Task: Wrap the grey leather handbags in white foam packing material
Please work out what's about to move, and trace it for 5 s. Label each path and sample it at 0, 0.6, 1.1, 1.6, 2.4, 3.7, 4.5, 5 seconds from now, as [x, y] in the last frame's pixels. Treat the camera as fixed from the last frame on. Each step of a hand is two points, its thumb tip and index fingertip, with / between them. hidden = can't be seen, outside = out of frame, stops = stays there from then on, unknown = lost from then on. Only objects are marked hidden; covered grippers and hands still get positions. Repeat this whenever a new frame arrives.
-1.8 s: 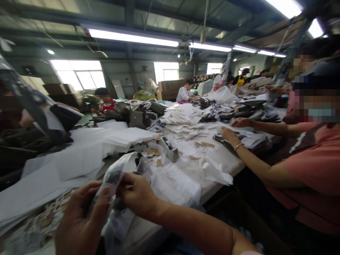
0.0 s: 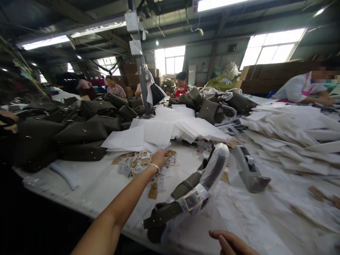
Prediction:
grey handbag with foam-wrapped handle: [183, 198] [183, 198] [183, 198] [183, 198] [183, 198] [183, 198] [183, 198] [177, 212]
hang tag with string: hidden [165, 148] [184, 158] [250, 192] [268, 239] [269, 242] [228, 250] [186, 237]
left hand: [170, 156]/[168, 154] [171, 141]/[168, 141] unknown

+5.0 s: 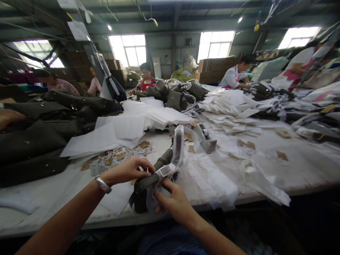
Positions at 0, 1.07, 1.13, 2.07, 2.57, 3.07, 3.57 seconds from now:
grey handbag with foam-wrapped handle: [155, 181] [170, 165] [170, 162] [159, 185] stops
hang tag with string: [164, 192] hidden hidden [171, 194] [164, 169] [160, 170] [147, 172]
left hand: [151, 175]/[155, 174] [158, 176]/[162, 171] [157, 173]/[160, 169] unknown
right hand: [153, 190]/[151, 185] [151, 201]/[144, 185] unknown

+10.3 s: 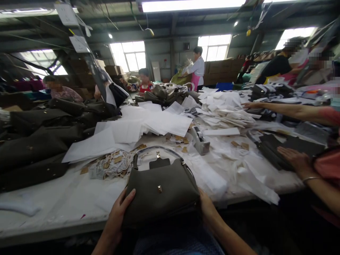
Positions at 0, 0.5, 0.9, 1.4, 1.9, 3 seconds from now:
grey handbag with gold clasp: [160, 191] [148, 186] [157, 183] [160, 184] [162, 188] [163, 186]
left hand: [135, 190]/[135, 185] [122, 184]/[120, 181] [129, 184]/[133, 178] [146, 205]/[156, 186] [162, 213]/[165, 192] [163, 204]/[167, 191]
right hand: [194, 185]/[186, 186] [189, 184]/[185, 175] [184, 194]/[181, 176] [178, 197]/[164, 181] [174, 208]/[166, 188] [85, 232]/[95, 219]

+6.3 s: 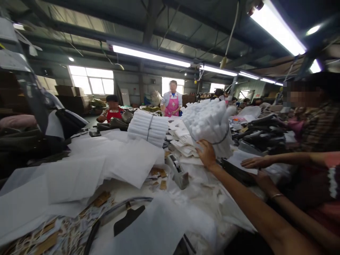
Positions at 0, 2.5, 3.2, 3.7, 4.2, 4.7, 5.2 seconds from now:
white foam sheet: [149, 230] [149, 230] [149, 230] [149, 230] [149, 230] [134, 254] [140, 248]
tied bundle of white foam tubes: [209, 129] hidden outside outside outside stops

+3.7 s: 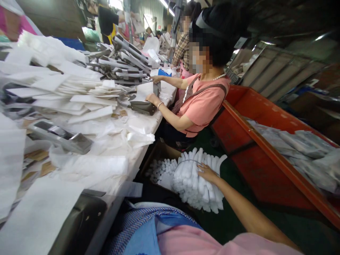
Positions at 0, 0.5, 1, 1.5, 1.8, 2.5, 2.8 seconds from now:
white foam sheet: [40, 216] [40, 216] outside outside outside outside outside
tied bundle of white foam tubes: [197, 178] [144, 206] [144, 206] [144, 206] hidden hidden hidden
right hand: [198, 173]/[198, 165] [155, 173]/[147, 170] [75, 234]/outside outside outside outside outside

